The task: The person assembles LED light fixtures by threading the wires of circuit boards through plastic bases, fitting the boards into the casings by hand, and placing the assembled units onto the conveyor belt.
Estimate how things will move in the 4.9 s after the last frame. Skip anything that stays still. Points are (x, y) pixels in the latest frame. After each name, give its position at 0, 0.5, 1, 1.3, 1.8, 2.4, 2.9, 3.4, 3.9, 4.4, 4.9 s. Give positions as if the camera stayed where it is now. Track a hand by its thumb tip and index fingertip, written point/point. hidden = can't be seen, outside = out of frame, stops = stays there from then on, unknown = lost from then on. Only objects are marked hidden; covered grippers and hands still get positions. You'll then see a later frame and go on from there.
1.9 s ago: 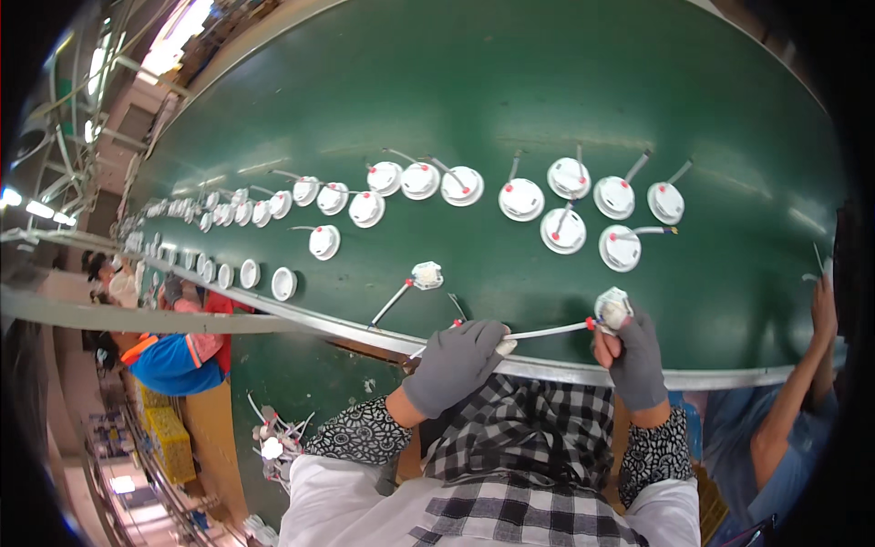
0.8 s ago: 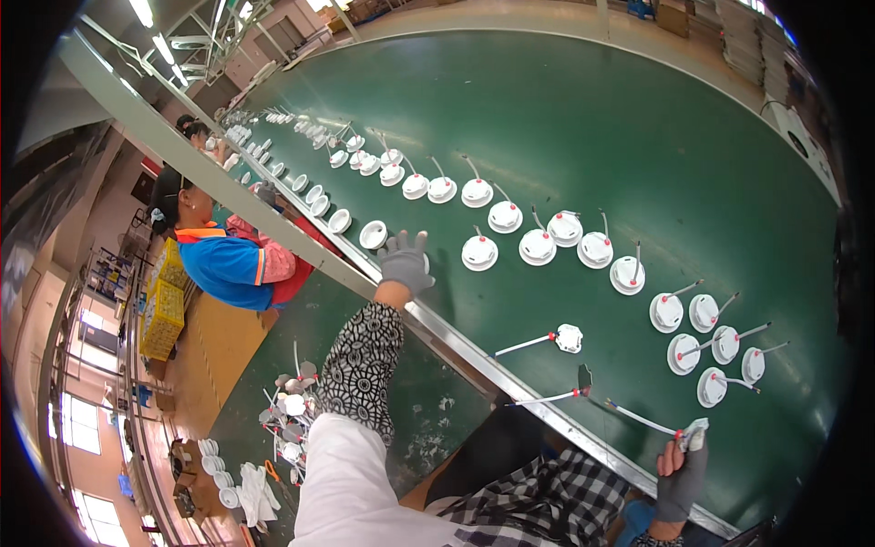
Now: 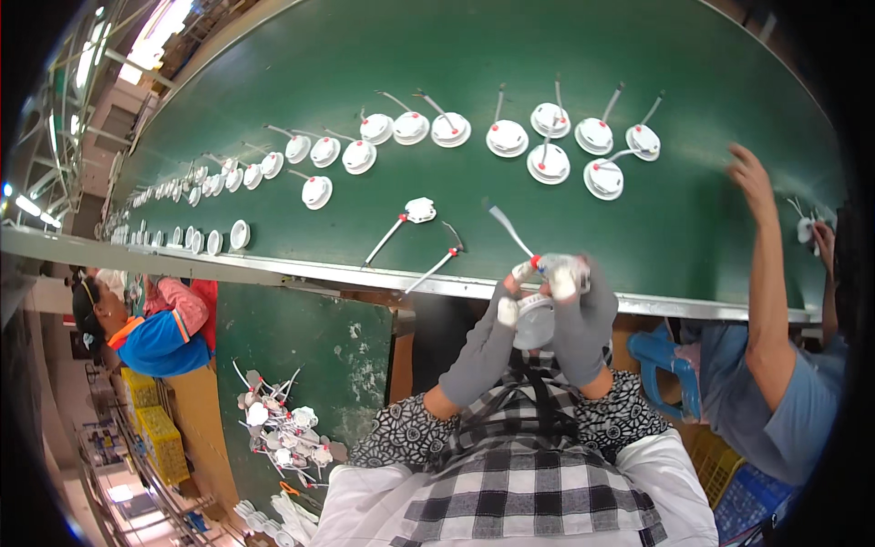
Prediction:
LED circuit board with wire: (567, 271) (551, 297) (598, 371) (571, 390) (524, 367) (527, 363) (496, 369) (512, 375) (504, 398) (514, 407) hidden
round white plastic casing: (533, 321) (522, 377) (468, 372) (472, 368) (475, 386) (496, 398) (492, 381) (506, 380) (499, 398) (507, 408) (530, 424)
left hand: (512, 297)/(526, 277) (537, 422)/(522, 339) (500, 423)/(465, 336) (503, 398)/(460, 336) (482, 383)/(469, 347) (490, 418)/(503, 376) (508, 407)/(485, 341) (468, 402)/(481, 378) (470, 405)/(491, 393) (476, 419)/(489, 411) (487, 406)/(485, 441)
right hand: (545, 283)/(550, 265) (555, 303)/(537, 291) (594, 380)/(586, 369) (552, 413)/(554, 385) (517, 375)/(513, 366) (522, 369)/(515, 365) (489, 413)/(518, 339) (490, 410)/(516, 336) (488, 431)/(502, 353) (500, 438)/(512, 365) (519, 460)/(519, 409)

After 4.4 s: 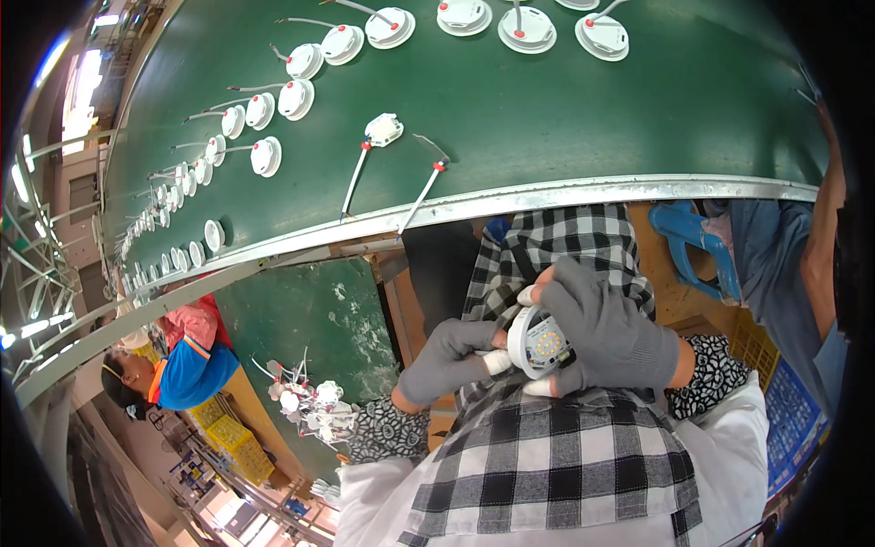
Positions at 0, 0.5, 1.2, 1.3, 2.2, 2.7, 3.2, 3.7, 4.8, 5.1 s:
LED circuit board with wire: (545, 341) hidden hidden hidden (524, 363) (532, 345) (531, 323) (532, 340) (536, 329) hidden
round white plastic casing: (537, 342) (565, 364) (557, 316) (544, 319) (527, 365) (530, 349) (531, 326) (534, 343) (538, 330) (587, 254)
left hand: (504, 362)/(518, 347) (508, 359)/(517, 395) (518, 358)/(479, 283) (550, 376)/(528, 296) (555, 420)/(528, 316) (519, 346)/(526, 299) (520, 325)/(519, 285) (553, 385)/(526, 298) (570, 369)/(529, 293) (546, 297)/(498, 207)
right hand: (536, 384)/(530, 294) (562, 403)/(552, 345) (535, 344)/(548, 300) (516, 354)/(530, 296) (570, 389)/(555, 378) (580, 363)/(557, 358) (541, 321)/(526, 289) (529, 343)/(512, 315) (533, 335)/(519, 307) (593, 258)/(570, 227)

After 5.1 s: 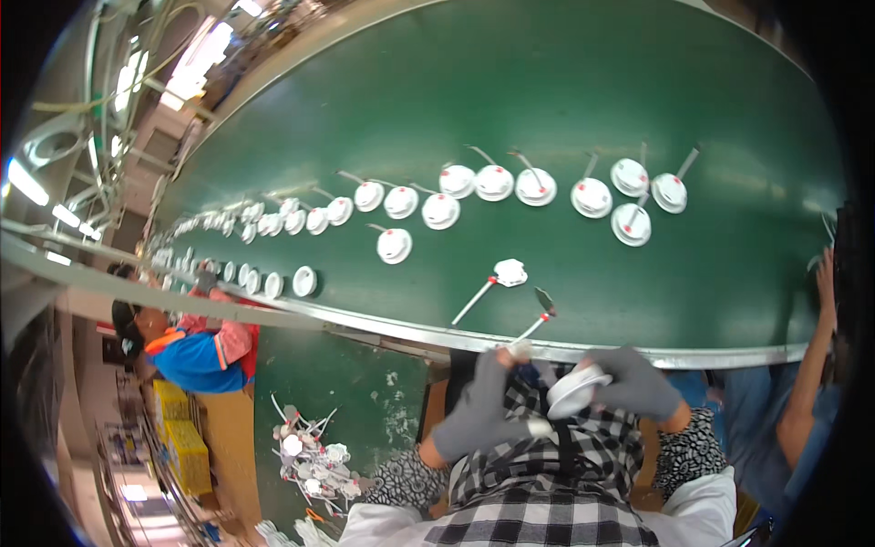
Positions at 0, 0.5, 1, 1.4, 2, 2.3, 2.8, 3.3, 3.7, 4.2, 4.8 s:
LED circuit board with wire: (510, 272) (504, 269) (557, 375) (587, 331) (656, 278) (630, 301) (557, 319) (590, 366) (620, 385) (556, 410) (513, 411)
round white plastic casing: (577, 391) (571, 229) stops
round white plastic casing: (305, 282) (305, 282) (305, 282) (305, 282) (305, 282) (312, 276) (453, 313) (551, 403) (486, 375) (491, 379) (513, 406)
left hand: (541, 417)/(526, 347) (487, 284)/(476, 281) (530, 415)/(543, 414) (495, 384)/(492, 369) (305, 278)/(301, 262) (310, 267)/(317, 257) (434, 313)/(443, 304) (552, 440)/(542, 371) (512, 396)/(468, 352) (504, 388)/(470, 359) (512, 420)/(506, 375)
right hand: (580, 394)/(571, 371) (590, 251)/(582, 222) (548, 386)/(544, 389) (586, 332)/(577, 345) (661, 272)/(648, 284) (632, 295)/(619, 302) (544, 322)/(540, 308) (580, 369)/(573, 360) (623, 385)/(612, 390) (549, 420)/(556, 404) (497, 443)/(520, 363)

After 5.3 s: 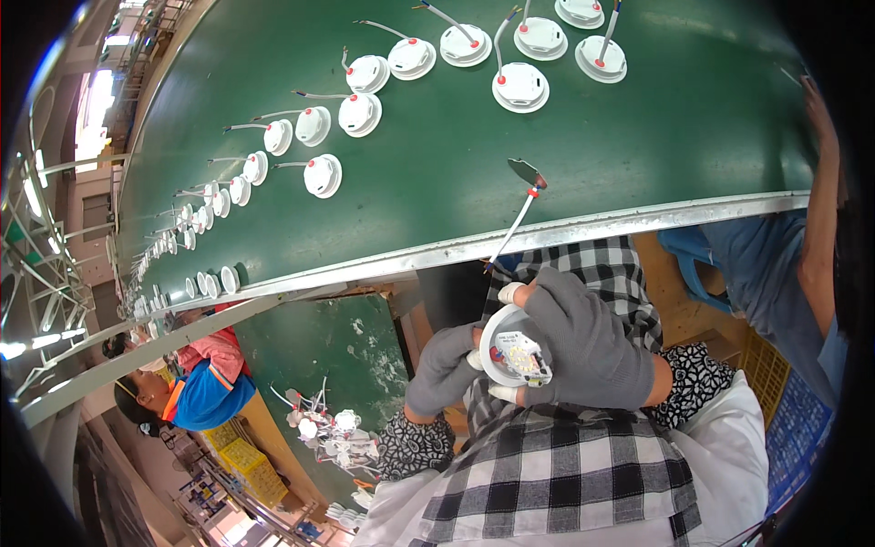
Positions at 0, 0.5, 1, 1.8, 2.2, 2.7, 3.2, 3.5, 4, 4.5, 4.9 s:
LED circuit board with wire: (522, 357) (534, 341) (542, 349) (554, 361) (530, 385) (529, 383) (523, 373) (523, 355) (521, 365) (514, 374) (512, 360)
round white plastic casing: (514, 347) (523, 336) (562, 377) (545, 359) (532, 386) (530, 383) (520, 375) (521, 358) (523, 366) (519, 374) (515, 361)
left hand: (489, 359)/(500, 335) (491, 368)/(496, 348) (499, 380)/(504, 401) (548, 382)/(535, 329) (554, 434)/(538, 343) (554, 436)/(531, 335) (515, 379)/(516, 335) (514, 354)/(515, 318) (553, 406)/(505, 331) (550, 408)/(505, 340) (550, 398)/(499, 326)
right hand: (513, 385)/(516, 291) (546, 394)/(530, 272) (561, 410)/(544, 352) (532, 405)/(544, 329) (576, 408)/(555, 404) (575, 403)/(551, 401) (555, 382)/(523, 333) (536, 367)/(530, 345) (520, 362)/(508, 341) (521, 365)/(510, 348) (532, 361)/(513, 325)

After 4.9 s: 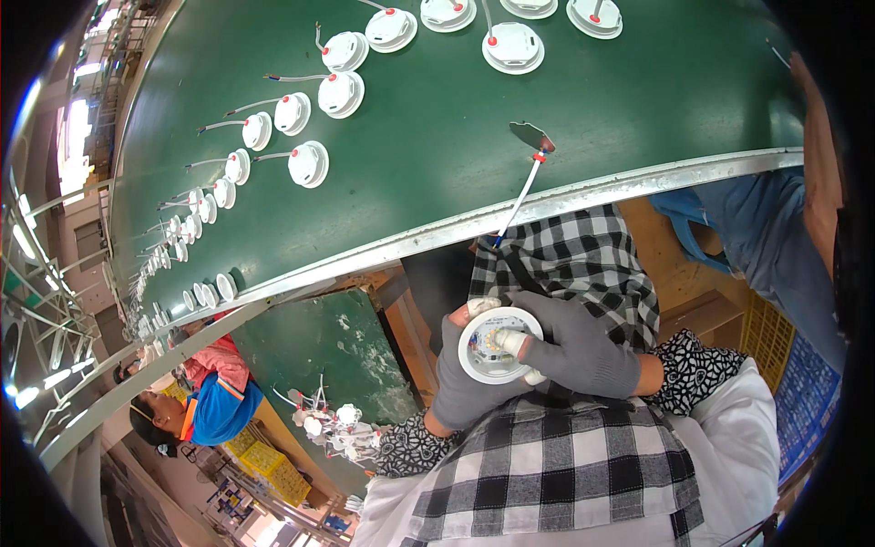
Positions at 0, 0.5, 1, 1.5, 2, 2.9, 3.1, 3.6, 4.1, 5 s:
LED circuit board with wire: (498, 343) (497, 341) (498, 338) (505, 342) (506, 336) (512, 307) hidden hidden hidden hidden
LED circuit board with wire: (532, 137) (532, 137) (532, 137) (532, 137) (532, 137) (532, 137) (532, 137) (532, 137) (568, 153) (604, 218)
round white plastic casing: (500, 345) (500, 343) (500, 339) (507, 343) (509, 337) (513, 307) (495, 134) (424, 53) stops
left hand: (542, 379)/(481, 309) (541, 374)/(479, 308) (542, 369)/(478, 303) (546, 372)/(497, 300) (542, 375)/(501, 302) (532, 340)/(468, 264) (450, 268)/(385, 240) (615, 144)/(575, 123) (571, 204)/(560, 196) (480, 296)/(452, 264)
right hand: (516, 344)/(495, 308) (523, 338)/(503, 301) (506, 335)/(496, 305) (505, 340)/(496, 317) (506, 344)/(500, 316) (522, 305)/(506, 286) (526, 137)/(506, 110) (510, 27)/outside (640, 131)/(622, 120) (614, 186)/(617, 232)

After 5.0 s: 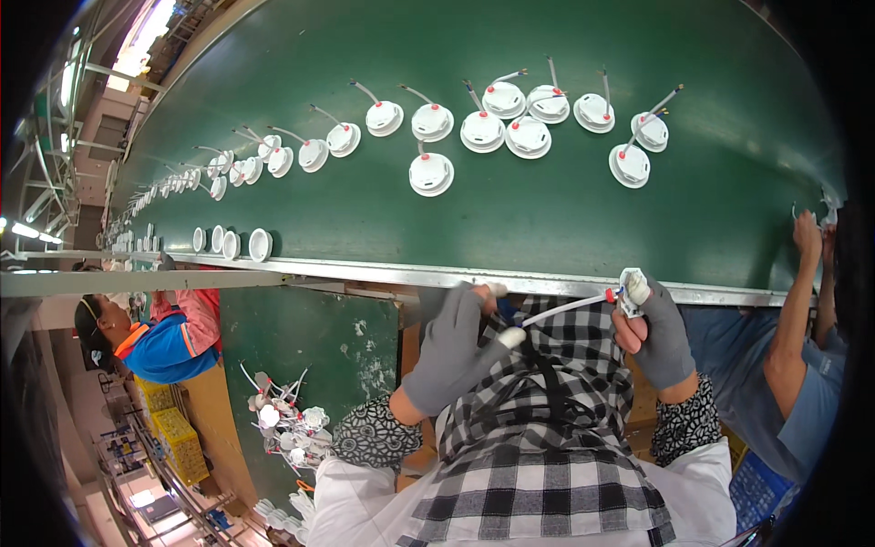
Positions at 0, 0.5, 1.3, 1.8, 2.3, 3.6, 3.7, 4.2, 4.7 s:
LED circuit board with wire: (632, 290) (627, 278) (596, 245) (591, 267) (649, 342) (535, 352) (532, 353) (534, 367) hidden
round white plastic casing: (260, 245) (260, 245) (279, 243) (542, 302) (496, 325) (523, 354) (520, 355) (518, 365) (537, 386)
left hand: (516, 331)/(501, 300) (515, 332)/(517, 318) (275, 237)/(273, 231) (533, 336)/(528, 275) (522, 350)/(478, 287) (491, 375)/(492, 330) (490, 373)/(500, 355) (479, 377)/(497, 369) (516, 398)/(516, 387)
right hand: (638, 276)/(630, 309) (640, 268)/(629, 279) (600, 239)/(595, 252) (574, 269)/(575, 263) (647, 352)/(638, 357) (511, 389)/(540, 309) (510, 391)/(540, 312) (507, 405)/(538, 322) (531, 422)/(527, 348)

